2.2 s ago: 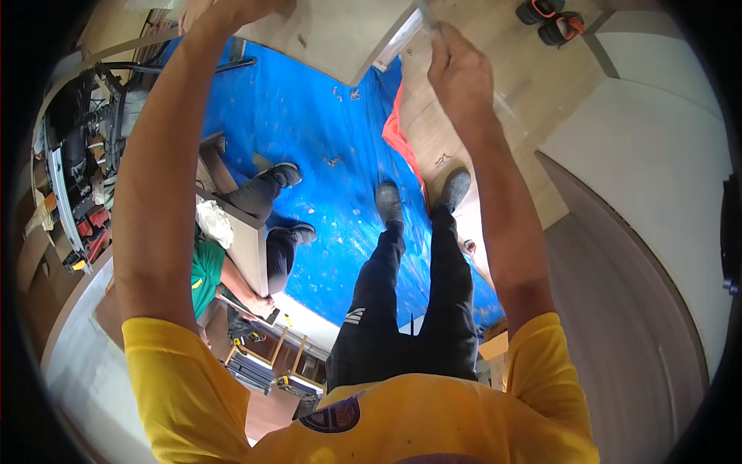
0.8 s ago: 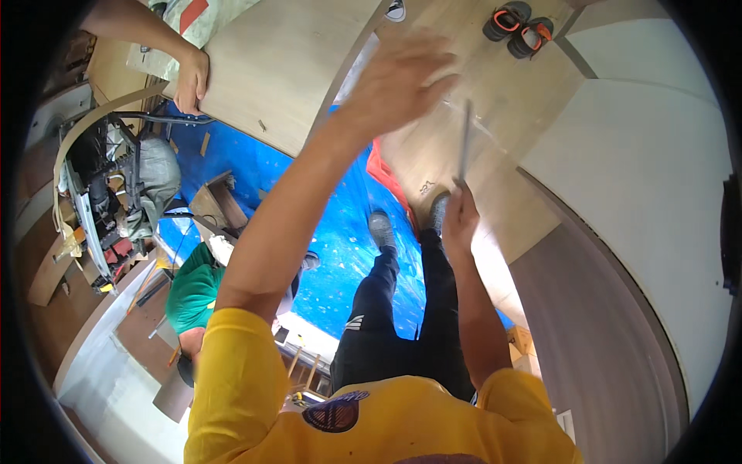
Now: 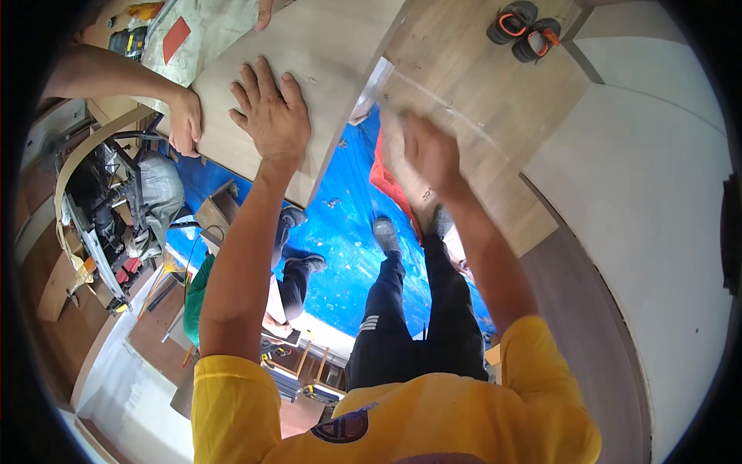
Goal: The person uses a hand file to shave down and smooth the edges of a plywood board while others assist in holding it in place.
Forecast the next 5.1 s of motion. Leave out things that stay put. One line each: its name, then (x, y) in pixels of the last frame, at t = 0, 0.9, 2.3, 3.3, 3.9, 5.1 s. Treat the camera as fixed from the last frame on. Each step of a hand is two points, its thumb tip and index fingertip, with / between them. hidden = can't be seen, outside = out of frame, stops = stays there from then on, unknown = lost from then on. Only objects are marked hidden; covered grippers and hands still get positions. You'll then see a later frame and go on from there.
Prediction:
metal hand file with red and black handle: (400, 116) (445, 0) (512, 57) outside outside outside
left hand: (289, 75)/(259, 60) (295, 73)/(265, 56) (469, 85)/(475, 55) outside outside outside
right hand: (403, 126)/(405, 115) (447, 15)/(446, 4) (513, 75)/(504, 76) (490, 14)/(500, 13) (489, 11)/(492, 1) (488, 19)/(491, 10)

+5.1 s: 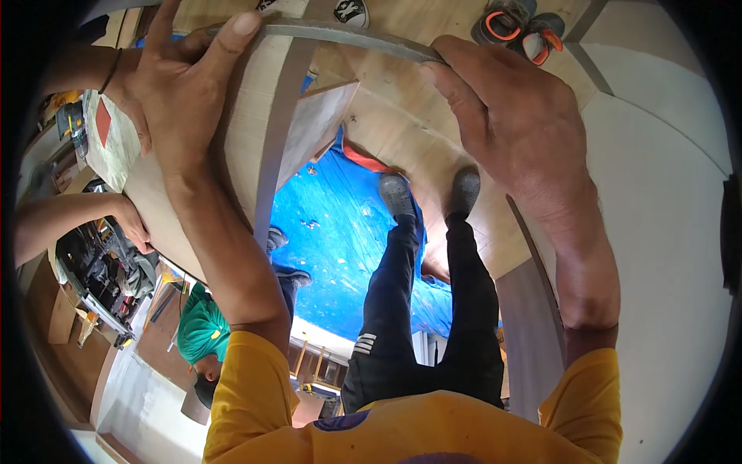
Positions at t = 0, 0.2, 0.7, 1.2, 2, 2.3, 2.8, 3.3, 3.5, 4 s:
metal hand file with red and black handle: (383, 43) (393, 14) (375, 19) (393, 11) outside (351, 8) (378, 3) (368, 2) outside outside
left hand: (248, 12)/outside outside (239, 8)/(218, 1) (237, 8)/outside outside outside outside outside outside outside
right hand: (438, 78)/(447, 55) (444, 46)/(450, 18) (425, 51)/(441, 29) (459, 52)/(470, 44) (418, 9)/outside (396, 37)/(411, 29) (435, 32)/(439, 7) (438, 37)/(458, 33) (406, 26)/(421, 22) (420, 20)/(440, 16)

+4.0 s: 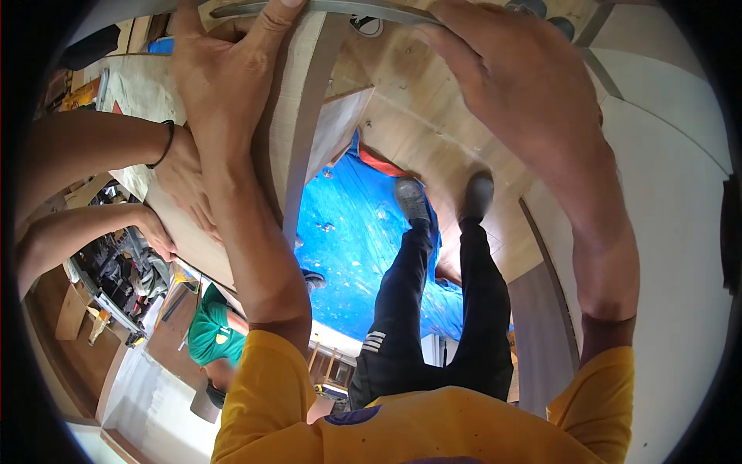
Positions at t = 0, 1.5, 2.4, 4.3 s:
metal hand file with red and black handle: (388, 12) outside (492, 258) hidden
left hand: outside (307, 16)/(303, 24) (334, 27)/(330, 20) (349, 364)/(352, 359)
right hand: (443, 37)/(460, 33) outside (479, 266)/(479, 276) (501, 333)/(509, 329)

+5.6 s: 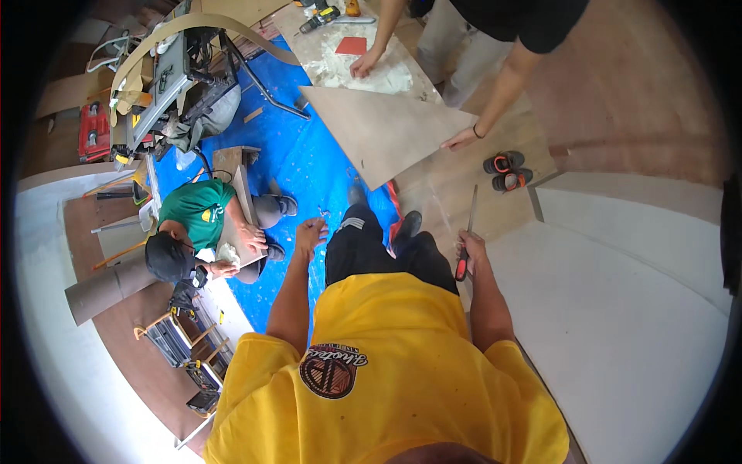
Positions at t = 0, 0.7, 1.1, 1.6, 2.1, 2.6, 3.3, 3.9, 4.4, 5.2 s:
metal hand file with red and black handle: (470, 230) (433, 205) (430, 190) (446, 196) (462, 139) (461, 89) (430, 51) (489, 145) (470, 150) (481, 172)
triangular plywood board: (383, 130) (383, 130) (391, 140) (393, 153) (410, 138) (411, 127) (416, 126) (419, 127) (402, 129) (407, 128)
left hand: (324, 219)/(325, 220) (318, 109)/(310, 118) (312, 95)/(320, 106) (299, 126)/(306, 136) (318, 181)/(329, 187) (331, 187)/(343, 186) (331, 185)/(346, 186) (335, 183)/(353, 180) (316, 160)/(332, 165) (323, 171)/(327, 176)
right hand: (461, 231)/(462, 239) (431, 196)/(425, 199) (431, 185)/(419, 182) (448, 188)/(437, 189) (463, 126)/(457, 134) (454, 93)/(460, 90) (438, 59)/(435, 43) (477, 139)/(475, 148) (462, 145)/(459, 154) (468, 160)/(464, 162)

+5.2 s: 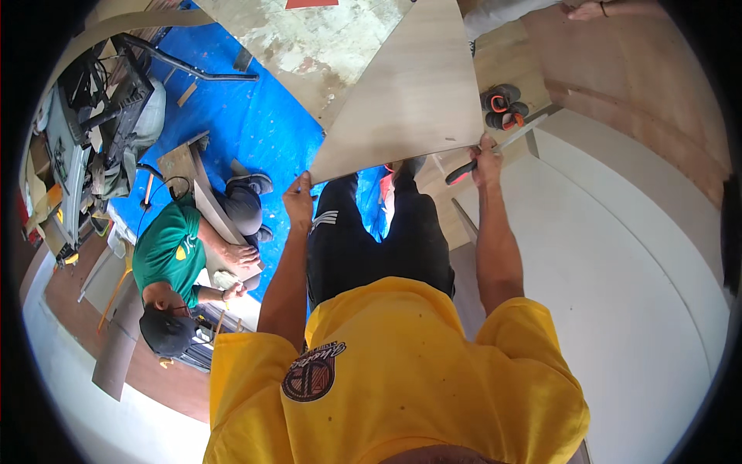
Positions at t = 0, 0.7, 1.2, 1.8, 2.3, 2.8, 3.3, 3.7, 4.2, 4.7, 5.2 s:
metal hand file with red and black handle: (496, 148) (487, 112) (484, 110) (461, 133) (464, 114) (466, 139) (460, 130) (453, 125) (459, 110) (455, 139) (460, 119)
triangular plywood board: (406, 102) (391, 76) (411, 69) (404, 77) stops
left hand: (303, 173)/(307, 173) (315, 188)/(314, 187) (401, 110)/(389, 92) (445, 58)/(405, 31) stops
right hand: (481, 133)/(474, 132) (470, 101)/(469, 98) (465, 109)/(469, 108) (464, 139)/(451, 140) (464, 125)/(460, 130) (464, 142)/(460, 146) (460, 135)/(458, 140) (453, 134)/(450, 136) (459, 119)/(453, 121) (458, 140)/(452, 144) (463, 132)/(458, 138)

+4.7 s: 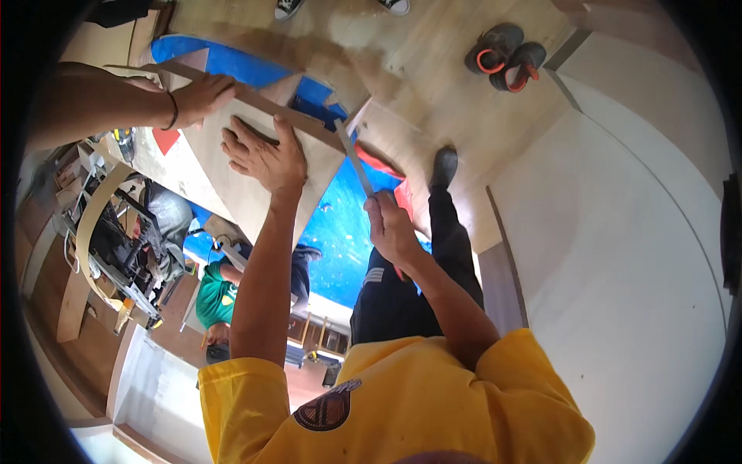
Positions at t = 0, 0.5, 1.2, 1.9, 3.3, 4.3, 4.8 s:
metal hand file with red and black handle: (368, 189) (365, 159) (383, 141) (380, 133) (372, 170) (375, 172) (360, 144)
right hand: (369, 191)/(369, 194) (368, 181)/(373, 185) (373, 154)/(375, 152) (368, 147)/(376, 152) (373, 173)/(375, 180) (377, 178)/(383, 181) (365, 157)/(378, 165)

